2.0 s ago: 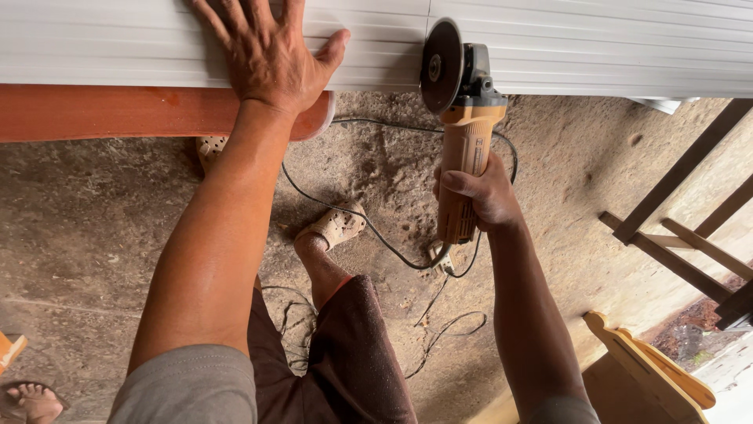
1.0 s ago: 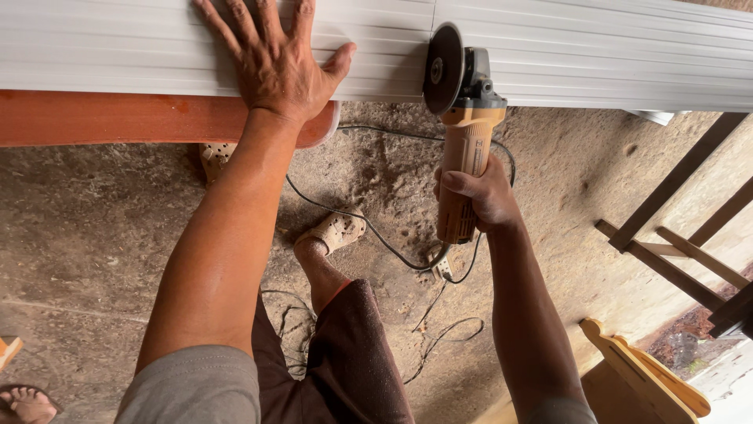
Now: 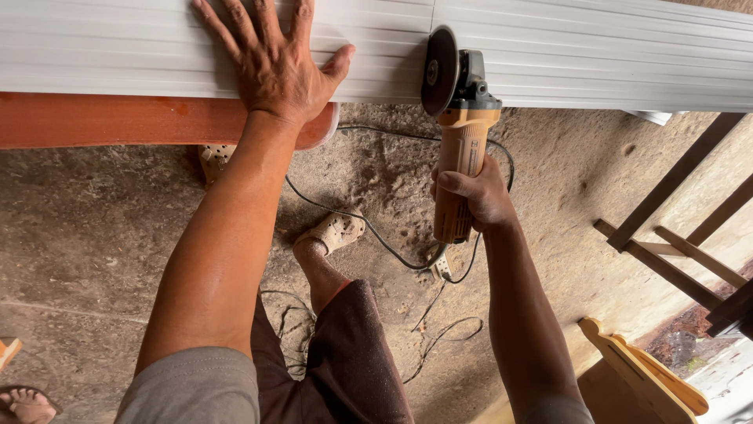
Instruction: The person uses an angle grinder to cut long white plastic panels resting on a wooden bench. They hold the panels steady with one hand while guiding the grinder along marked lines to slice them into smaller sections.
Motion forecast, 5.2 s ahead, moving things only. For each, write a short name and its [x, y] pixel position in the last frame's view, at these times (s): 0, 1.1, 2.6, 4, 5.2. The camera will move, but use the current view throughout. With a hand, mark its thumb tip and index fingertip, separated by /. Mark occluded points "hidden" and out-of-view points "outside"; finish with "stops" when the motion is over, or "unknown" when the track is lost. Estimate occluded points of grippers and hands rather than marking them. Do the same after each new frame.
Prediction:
yellow angle grinder: [464, 135] [464, 130] [466, 116] [469, 103] [468, 97]
long white ribbed plastic panel: [161, 45] [163, 45] [148, 30] stops
left hand: [349, 43]/outside [349, 49]/outside [352, 57]/outside stops
right hand: [438, 177]/[443, 166] [439, 173]/[444, 162] [440, 157]/[445, 149] [442, 148]/[448, 137] [441, 140]/[447, 127]

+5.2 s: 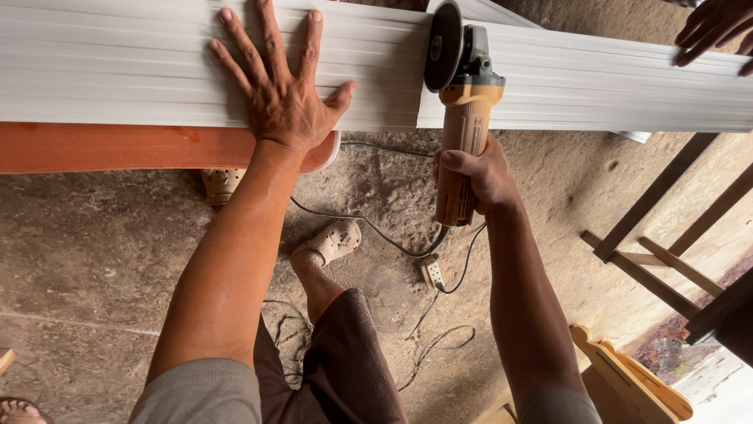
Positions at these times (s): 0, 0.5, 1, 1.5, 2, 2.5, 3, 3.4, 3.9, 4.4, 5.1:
yellow angle grinder: [467, 113] [467, 113] [500, 251] [489, 303] [464, 320] [432, 317] [426, 304] [419, 290] [413, 287] stops
long white ribbed plastic panel: [168, 61] [168, 62] [150, 202] [150, 202] [90, 220] [173, 153] [265, 32] outside hidden hidden hidden
long white plastic panel with barcode label: hidden hidden hidden outside outside outside outside outside outside outside [257, 1]
left hand: [355, 79]/[316, 9] [354, 76]/[314, 3] [424, 250]/[414, 263] [436, 394]/[433, 388] [133, 214]/[124, 95] [133, 166]/[154, 61] [152, 100]/outside outside [206, 78]/outside outside [212, 88]/outside
right hand: [442, 155]/[447, 142] [442, 158]/[447, 143] [474, 267]/[470, 252] [462, 309]/[449, 295] [451, 321]/[443, 309] [419, 322]/[408, 313] [413, 312]/[407, 301] [407, 300]/[400, 288] [400, 296]/[391, 286] stops

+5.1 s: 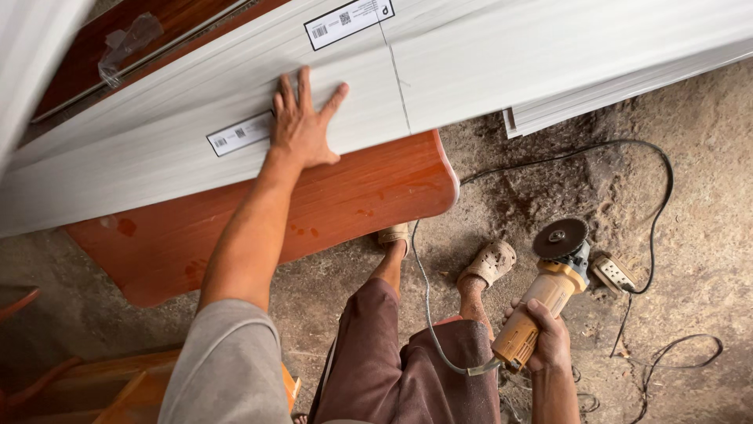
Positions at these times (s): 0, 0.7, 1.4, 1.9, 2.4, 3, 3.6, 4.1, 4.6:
yellow angle grinder: [548, 291] [558, 284] [564, 282] [543, 266] [525, 250] [532, 205] [553, 235] [533, 240] [519, 206]
long white plastic panel with barcode label: [341, 104] [367, 145] [366, 133] [375, 128] [381, 121] [367, 111] [374, 115] [364, 110] [350, 111]
left hand: [335, 163]/[345, 84] [371, 191]/[380, 125] [365, 193]/[371, 122] [340, 194]/[350, 128] [348, 189]/[355, 124] [423, 245]/[420, 246] [332, 182]/[331, 108] [324, 176]/[323, 106] [349, 189]/[335, 151]
right hand: [530, 300]/[532, 293] [537, 301]/[536, 291] [543, 301]/[546, 294] [521, 285]/[528, 276] [503, 274]/[508, 264] [507, 232]/[515, 220] [529, 258]/[538, 246] [508, 264]/[513, 251] [496, 234]/[498, 226]

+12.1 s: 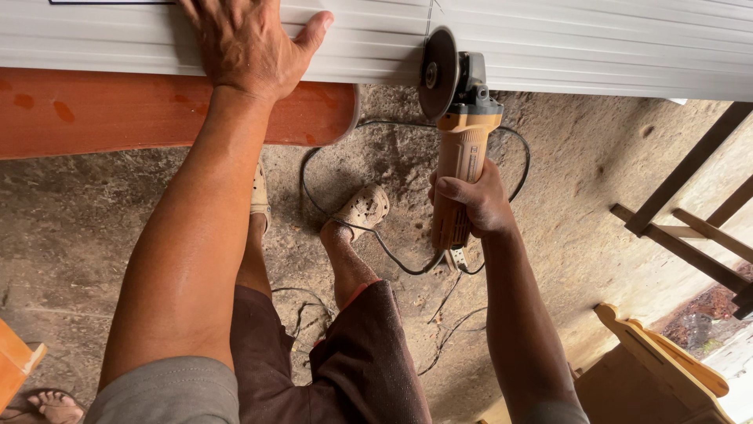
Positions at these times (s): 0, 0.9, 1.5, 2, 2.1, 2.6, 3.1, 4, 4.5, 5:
yellow angle grinder: [462, 140] [462, 134] [461, 127] [461, 122] [460, 121] [460, 118] [461, 114] [463, 103] [464, 100] [465, 94]
left hand: [326, 20]/outside [327, 26]/outside [325, 25]/outside [324, 28]/outside [325, 31]/outside [325, 34]/outside [326, 34]/outside [328, 43]/outside stops
right hand: [437, 183]/[440, 169] [435, 177]/[441, 160] [435, 172]/[440, 158] [435, 165]/[441, 151] [435, 166]/[440, 152] [435, 163]/[441, 149] [434, 159]/[439, 148] [437, 150]/[444, 135] [436, 147]/[443, 136] [439, 141]/[447, 128]

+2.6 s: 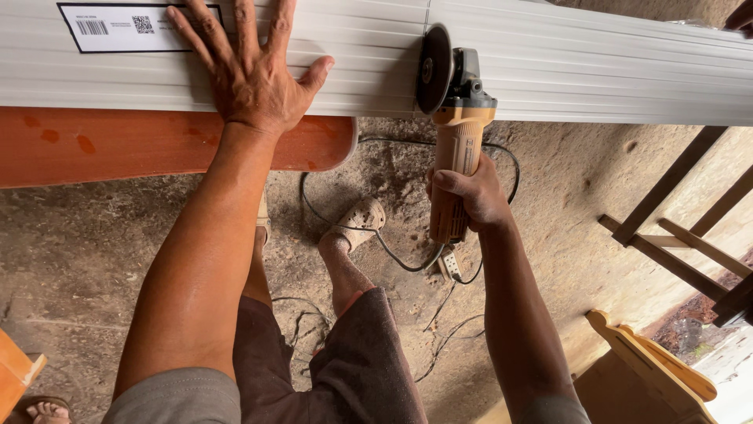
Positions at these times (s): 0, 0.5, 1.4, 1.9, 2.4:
yellow angle grinder: [459, 133] [460, 129] [461, 119] [462, 117] [464, 111]
right hand: [434, 176]/[440, 162] [434, 172]/[439, 162] [437, 164]/[443, 149] [436, 161]/[442, 149] [439, 155]/[446, 142]

